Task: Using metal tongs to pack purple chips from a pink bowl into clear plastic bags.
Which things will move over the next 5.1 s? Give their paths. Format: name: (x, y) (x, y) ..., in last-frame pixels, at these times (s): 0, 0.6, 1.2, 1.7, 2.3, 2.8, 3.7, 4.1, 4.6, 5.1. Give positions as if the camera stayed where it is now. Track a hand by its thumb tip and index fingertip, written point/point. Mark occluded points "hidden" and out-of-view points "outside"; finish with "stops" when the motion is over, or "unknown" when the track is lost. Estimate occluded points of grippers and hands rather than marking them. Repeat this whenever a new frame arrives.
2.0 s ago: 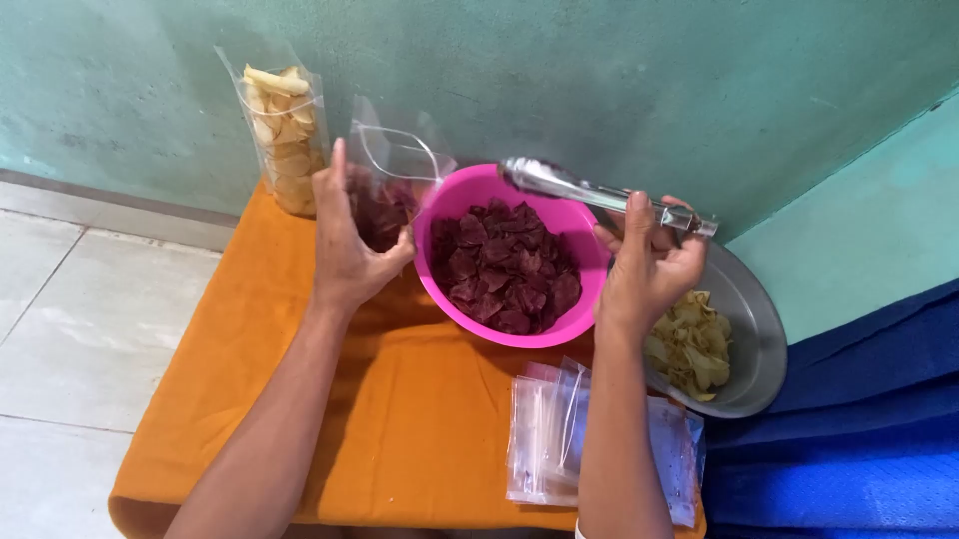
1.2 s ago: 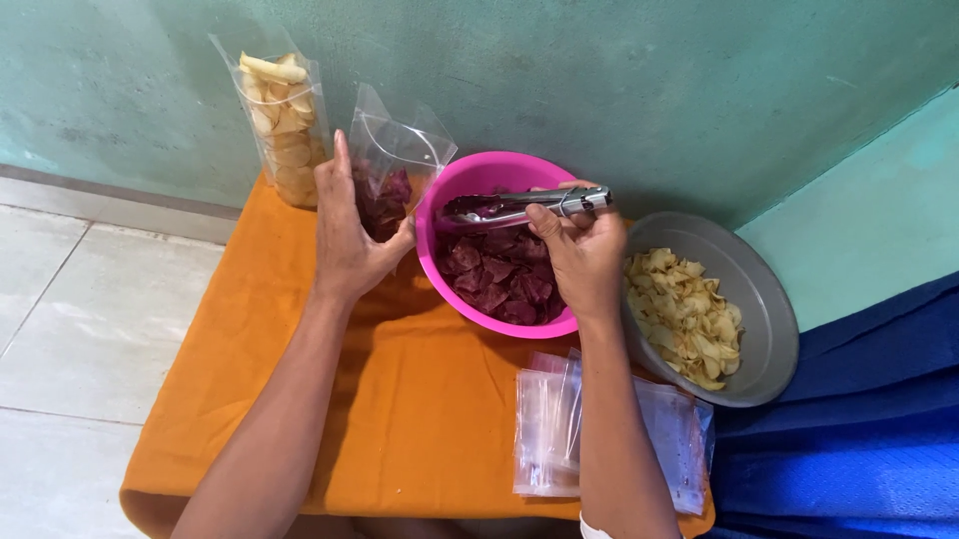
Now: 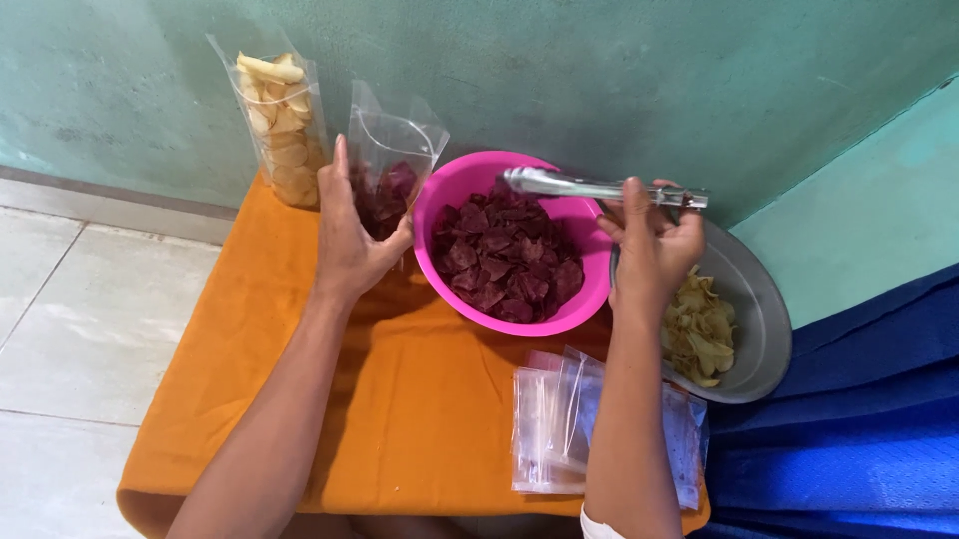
metal tongs: (605, 190) (581, 201) (582, 168) (608, 203) (591, 205) (625, 186) (631, 195) (634, 200) (630, 201) (614, 198)
clear plastic bag of purple chips: (388, 169) (400, 177) (415, 179) (378, 166) (383, 164) (416, 177) (381, 159) (386, 159) stops
left hand: (410, 223)/(339, 135) (415, 227)/(347, 131) (422, 232)/(374, 135) (403, 219)/(320, 132) (405, 219)/(327, 128) (419, 232)/(378, 138) (401, 213)/(330, 126) (405, 216)/(336, 125) stops
right hand: (638, 181)/(661, 187) (604, 189)/(629, 196) (640, 171)/(652, 184) (624, 186)/(659, 181) (605, 185)/(632, 184) (680, 177)/(686, 192) (655, 177)/(686, 183) (656, 182)/(684, 190) (650, 182)/(679, 194) (635, 183)/(660, 190)

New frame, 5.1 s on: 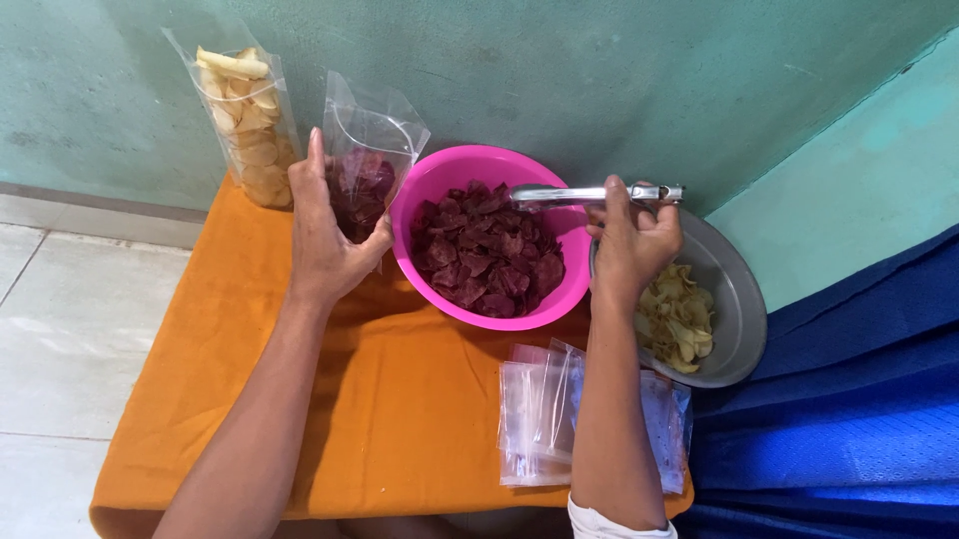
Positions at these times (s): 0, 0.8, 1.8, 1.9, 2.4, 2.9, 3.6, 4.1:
metal tongs: (595, 195) (595, 166) (581, 178) (595, 168) (541, 136) (645, 231) (684, 233) (546, 144)
clear plastic bag of purple chips: (367, 165) (366, 165) (364, 168) (380, 172) (383, 179) (348, 178) (370, 187) (377, 192)
left hand: (389, 221)/(315, 128) (390, 220)/(304, 125) (393, 224)/(303, 128) (397, 228)/(322, 125) (404, 230)/(330, 134) (387, 219)/(300, 140) (407, 235)/(326, 144) (416, 243)/(335, 147)
right hand: (614, 179)/(639, 186) (652, 167)/(661, 176) (613, 171)/(637, 176) (644, 172)/(658, 182) (590, 134)/(620, 132) (656, 221)/(702, 212) (711, 215)/(743, 212) (588, 123)/(622, 131)

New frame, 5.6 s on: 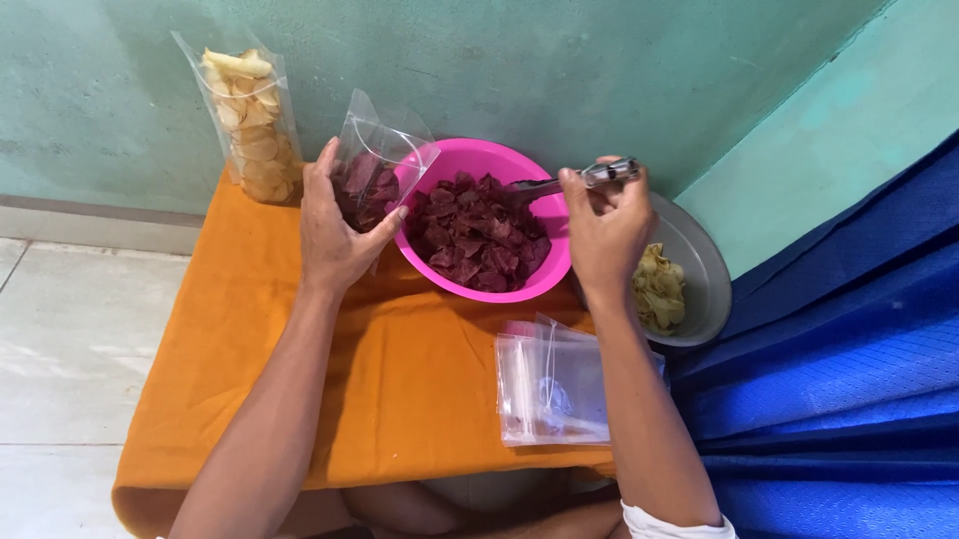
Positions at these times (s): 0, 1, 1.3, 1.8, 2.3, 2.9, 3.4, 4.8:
metal tongs: (569, 180) (465, 127) (480, 112) (582, 153) (565, 176) (535, 122) (528, 103) (566, 164)
left hand: (406, 211)/(336, 138) (405, 213)/(334, 138) (404, 212)/(331, 139) (391, 209)/(319, 147) (397, 211)/(330, 142) (412, 218)/(349, 142) (397, 206)/(335, 139) (404, 208)/(332, 140)
right hand: (566, 167)/(602, 158) (480, 98)/(514, 101) (500, 81)/(536, 85) (589, 138)/(628, 134) (561, 170)/(595, 157) (559, 103)/(598, 96) (533, 90)/(576, 66) (570, 150)/(606, 146)

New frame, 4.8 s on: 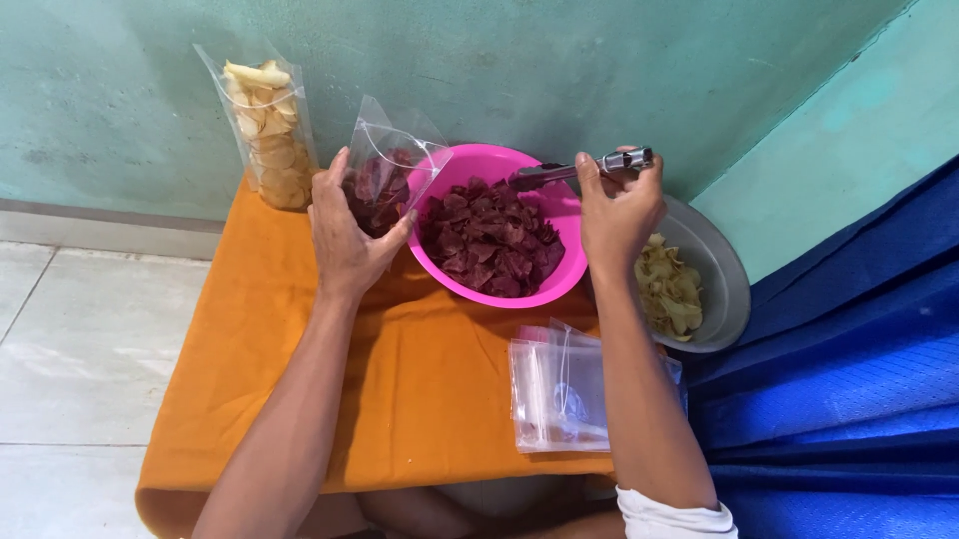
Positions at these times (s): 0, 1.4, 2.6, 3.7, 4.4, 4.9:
metal tongs: (578, 169) (486, 140) (617, 145) (610, 189) (607, 113) (507, 138)
right hand: (582, 156)/(619, 152) (483, 139)/(532, 112) (651, 126)/(678, 128) (606, 172)/(637, 168) (654, 100)/(672, 118) (543, 111)/(568, 128)

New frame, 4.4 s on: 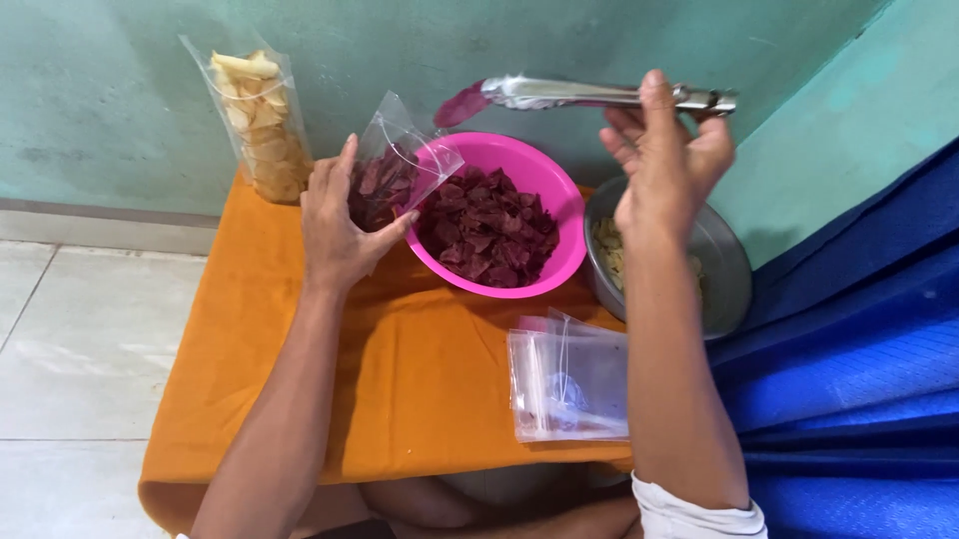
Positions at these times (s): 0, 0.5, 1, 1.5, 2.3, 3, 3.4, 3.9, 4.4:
metal tongs: (607, 96) (502, 124) (506, 100) (613, 190) (629, 214) (570, 117) (627, 195) (626, 194) (598, 128)
right hand: (655, 80)/(673, 99) (541, 95)/(567, 113) (531, 71)/(559, 83) (611, 170)/(654, 155) (625, 205)/(660, 188) (602, 110)/(637, 89) (634, 178)/(670, 173) (641, 175)/(669, 176) (645, 119)/(657, 129)

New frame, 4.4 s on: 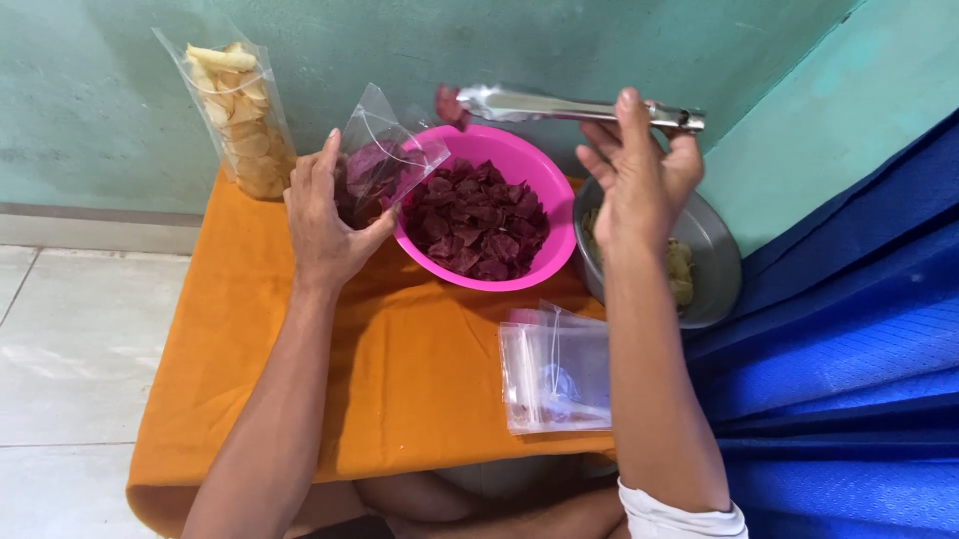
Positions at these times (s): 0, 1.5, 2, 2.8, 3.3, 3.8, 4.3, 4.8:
metal tongs: (580, 109) (512, 229) stops
clear plastic bag of purple chips: (381, 160) (398, 232) (407, 232) (411, 241) stops
left hand: (393, 206)/(337, 133) (413, 262)/(356, 208) (424, 268)/(364, 203) (425, 263)/(373, 213) (428, 272)/(380, 214) (426, 274)/(379, 217) (431, 271)/(380, 218) (430, 267)/(375, 216)
right hand: (628, 100)/(642, 111) (468, 380)/(429, 324) (432, 405)/(428, 327) (438, 374)/(439, 314) (447, 343)/(447, 301) (452, 339)/(452, 301) (471, 298)/(467, 257) (470, 281)/(463, 245)

